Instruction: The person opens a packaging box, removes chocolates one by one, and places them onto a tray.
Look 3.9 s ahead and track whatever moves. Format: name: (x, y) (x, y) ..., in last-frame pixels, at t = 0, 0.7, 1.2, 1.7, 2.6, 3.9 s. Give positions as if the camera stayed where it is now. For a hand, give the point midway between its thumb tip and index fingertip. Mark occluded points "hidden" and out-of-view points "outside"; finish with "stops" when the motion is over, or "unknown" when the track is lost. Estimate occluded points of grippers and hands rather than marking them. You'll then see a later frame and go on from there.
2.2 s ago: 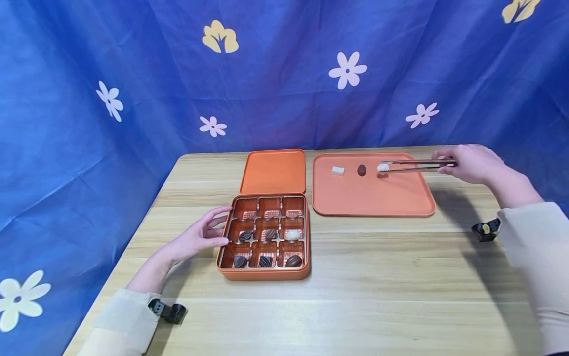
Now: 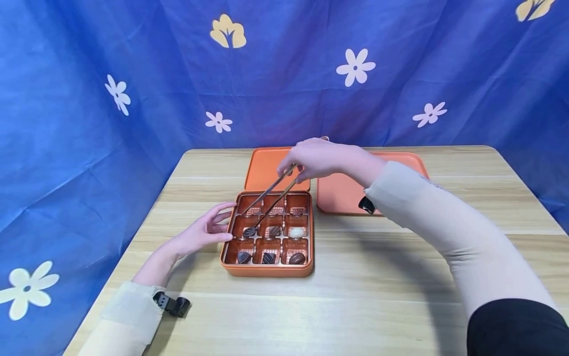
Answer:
metal tongs: (281, 185) (263, 186) (261, 191) (260, 192) (260, 193) (284, 176)
right hand: (273, 182) (250, 188) (254, 186) (245, 187) (247, 187) (268, 173)

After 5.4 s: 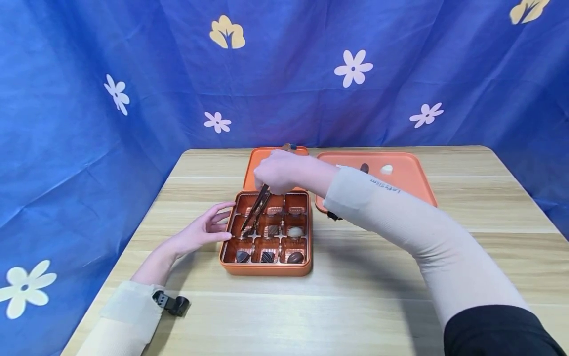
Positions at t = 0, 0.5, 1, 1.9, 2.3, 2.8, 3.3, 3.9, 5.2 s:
metal tongs: (266, 193) (261, 198) (278, 175) (374, 154) (383, 164) (383, 164) (382, 168) (368, 161) (294, 190)
dark oval ridged chocolate: (247, 230) (245, 232) (250, 212) (335, 172) (346, 180) (347, 177) (348, 182) (348, 182) hidden
right hand: (252, 188) (249, 191) (265, 173) (364, 151) (372, 163) (372, 162) (370, 168) (360, 160) (281, 184)

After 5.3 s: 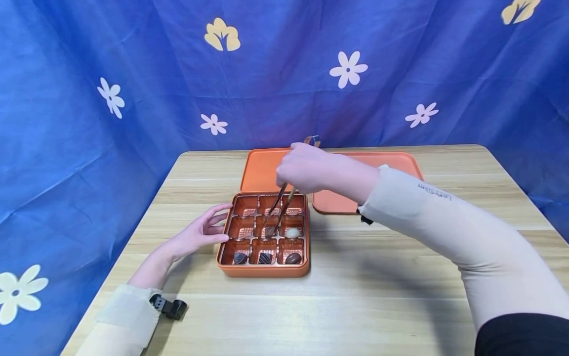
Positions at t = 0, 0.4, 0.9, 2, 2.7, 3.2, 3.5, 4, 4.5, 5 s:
metal tongs: (287, 192) (280, 196) (282, 196) (291, 185) (282, 198) (286, 194) (291, 187) (335, 159) (404, 163) (405, 164)
brown square chocolate: (270, 231) (270, 231) (270, 231) (270, 231) (267, 233) (267, 228) (266, 221) (297, 191) (360, 183) (364, 183)
right hand: (276, 185) (268, 186) (268, 188) (276, 182) (268, 192) (273, 187) (275, 184) (320, 158) (391, 161) (393, 165)

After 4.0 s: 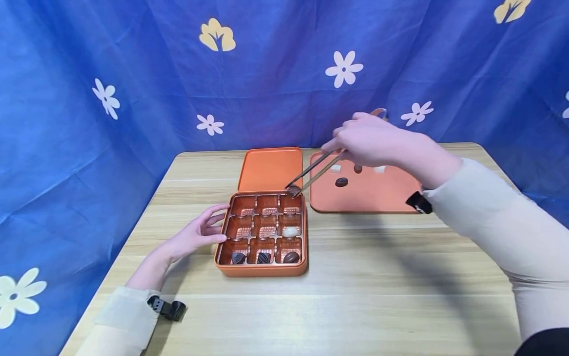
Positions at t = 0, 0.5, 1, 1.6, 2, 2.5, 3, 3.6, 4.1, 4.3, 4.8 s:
metal tongs: (332, 158) (400, 161) (401, 163) (393, 162) (364, 171) (330, 187) (318, 196) (310, 200) (312, 200) (313, 202) (316, 201)
brown square chocolate: (294, 190) (357, 182) (361, 182) stops
right hand: (317, 157) (387, 159) (389, 163) (381, 161) (353, 171) (321, 187) (306, 195) (296, 199) (298, 202) stops

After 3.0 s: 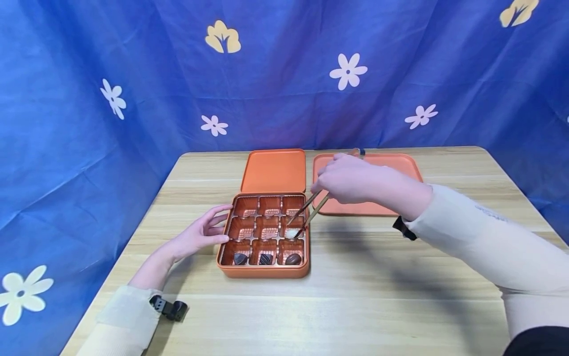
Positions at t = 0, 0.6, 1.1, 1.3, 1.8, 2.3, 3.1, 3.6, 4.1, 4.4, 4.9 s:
metal tongs: (320, 198) (312, 201) (314, 202) (315, 203) (319, 203) (311, 203) (314, 199) (342, 184) (408, 178) (440, 175) (439, 177)
white oval chocolate: (293, 233) (290, 234) (290, 233) (290, 233) (289, 233) (292, 233) (291, 230) (300, 208) (356, 186) (383, 176) (388, 181)
right hand: (308, 197) (298, 200) (300, 204) (300, 201) (303, 200) (302, 201) (303, 196) (331, 182) (399, 178) (428, 176) (427, 178)

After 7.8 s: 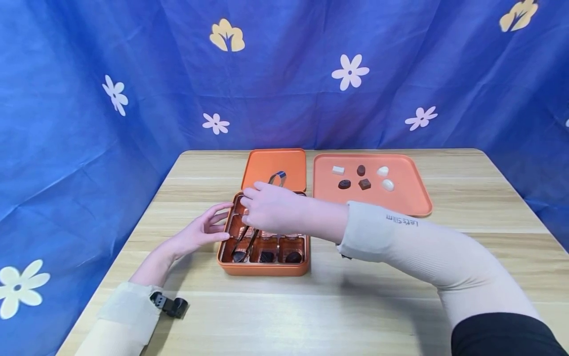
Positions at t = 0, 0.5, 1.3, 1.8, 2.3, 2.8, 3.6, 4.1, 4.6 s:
metal tongs: (252, 230) (253, 228) (285, 200) (349, 176) (391, 171) (392, 179) (381, 174) (341, 182) (306, 205)
dark heart-shaped chocolate: (239, 256) (239, 255) (247, 230) (296, 197) (339, 185) (349, 195) (348, 196) (348, 196) hidden
right hand: (237, 223) (239, 220) (279, 191) (340, 176) (380, 171) (382, 178) (369, 175) (327, 182) (292, 204)

